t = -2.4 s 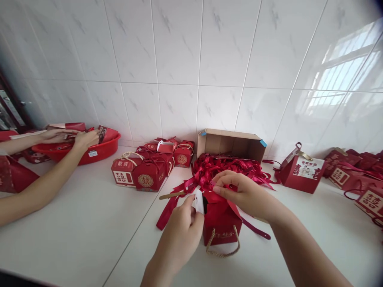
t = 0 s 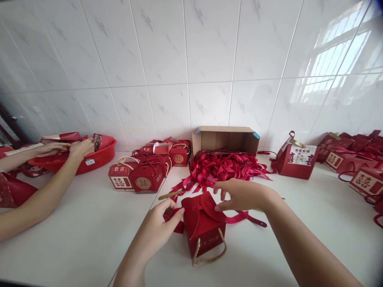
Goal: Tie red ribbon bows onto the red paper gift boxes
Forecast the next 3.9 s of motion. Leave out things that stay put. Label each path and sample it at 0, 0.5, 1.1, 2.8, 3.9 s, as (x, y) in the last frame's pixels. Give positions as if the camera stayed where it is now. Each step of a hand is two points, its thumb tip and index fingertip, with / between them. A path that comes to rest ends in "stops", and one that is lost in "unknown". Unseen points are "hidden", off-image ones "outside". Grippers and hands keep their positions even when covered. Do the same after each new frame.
red satin ribbon: (206, 203) (202, 203) (188, 191) (210, 228) (214, 223)
left hand: (184, 207)/(178, 215) (183, 241)/(184, 255) (176, 184)/(176, 178) (126, 199)/(137, 193) (128, 191)/(138, 186)
right hand: (219, 209)/(214, 197) (236, 228)/(221, 222) (205, 177)/(203, 159) (243, 170)/(239, 171) (251, 159)/(248, 151)

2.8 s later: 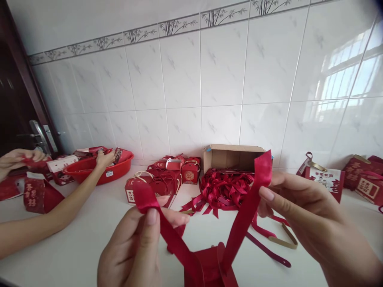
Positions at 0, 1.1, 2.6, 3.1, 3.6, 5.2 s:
red satin ribbon: (230, 247) (233, 244) (234, 240) (233, 243) (220, 217) (219, 206)
left hand: (155, 211)/(162, 206) (155, 204)/(162, 200) (136, 196)/(146, 205) (167, 200)/(168, 229) (213, 211)/(208, 235) (185, 209)/(178, 210)
right hand: (260, 192)/(256, 193) (267, 181)/(263, 173) (273, 171)/(270, 164) (253, 180)/(250, 184) (219, 236)/(203, 217) (252, 193)/(249, 203)

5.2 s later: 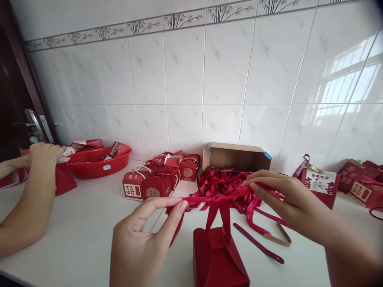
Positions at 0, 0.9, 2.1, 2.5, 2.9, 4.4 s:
red satin ribbon: (218, 201) (217, 238) (218, 242) (218, 247) (217, 245) (216, 233)
left hand: (185, 202)/(178, 204) (156, 235)/(145, 244) (199, 246)/(192, 251) (193, 248)/(185, 253) (203, 247)/(193, 250) (202, 234)/(189, 249)
right hand: (252, 189)/(248, 199) (271, 213)/(266, 211) (248, 253)/(246, 248) (253, 255)/(250, 250) (240, 251)/(233, 239) (231, 236)/(245, 245)

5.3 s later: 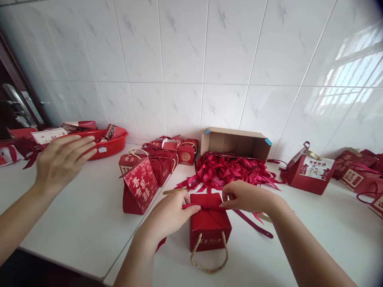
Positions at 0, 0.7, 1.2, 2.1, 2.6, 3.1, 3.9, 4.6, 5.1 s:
red gift box with rope handle: (209, 223) (209, 223) (203, 235) (207, 195) (201, 234) (207, 224) (207, 224) (207, 224) (213, 222)
red satin ribbon: (208, 207) (206, 207) (201, 216) (208, 175) (198, 195) (206, 204) (207, 201) (207, 205) (211, 207)
right hand: (222, 206)/(232, 207) (224, 188)/(238, 189) (225, 191)/(245, 205) (225, 167)/(225, 178) (205, 190)/(207, 195) (237, 205)/(244, 207) (219, 203)/(220, 207) (218, 201)/(221, 200) (229, 203)/(244, 195)

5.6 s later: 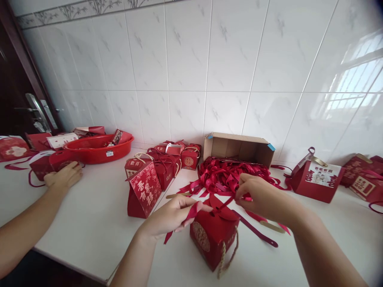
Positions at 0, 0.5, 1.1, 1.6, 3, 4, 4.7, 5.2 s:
red gift box with rope handle: (214, 232) (205, 204) (209, 203) (208, 223) stops
red satin ribbon: (214, 210) (209, 187) (208, 183) (207, 199) (209, 202) (208, 205) (208, 204) (207, 202)
left hand: (204, 203)/(210, 213) (190, 181)/(199, 188) (195, 187)/(201, 191) (198, 204)/(210, 197) (198, 203)/(201, 206) (199, 196)/(200, 204) (192, 196)/(188, 202) (193, 193)/(192, 196)
right hand: (237, 200)/(242, 210) (226, 174)/(226, 186) (223, 176)/(221, 188) (204, 205)/(208, 209) (223, 210)/(224, 212) (227, 211)/(228, 211) (232, 219)/(232, 218) (229, 209)/(234, 213)

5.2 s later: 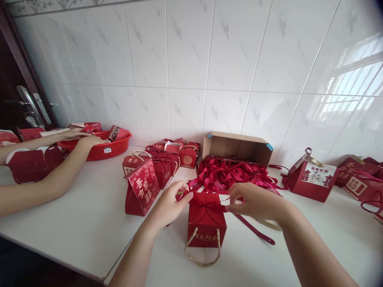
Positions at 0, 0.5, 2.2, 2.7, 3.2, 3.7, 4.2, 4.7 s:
red gift box with rope handle: (206, 221) (206, 221) (215, 216) (320, 195) stops
red satin ribbon: (206, 200) (202, 199) (208, 196) hidden hidden hidden (335, 183) (335, 183)
red floral tapered gift box: (142, 187) (142, 187) (142, 187) (142, 187) (143, 188) (184, 190) (199, 201) (189, 189)
left hand: (192, 191)/(191, 194) (198, 206)/(190, 212) (194, 207)/(188, 201) (166, 176)/(159, 169) (141, 176)/(119, 168) (178, 178)/(171, 165) (194, 188)/(188, 193) (184, 181)/(183, 180)
right hand: (228, 207)/(233, 211) (204, 203)/(203, 209) (221, 227)/(209, 183) (288, 160)/(302, 150) (273, 157)/(279, 145) (266, 158)/(271, 147) (244, 188)/(241, 187) (246, 188)/(241, 187)

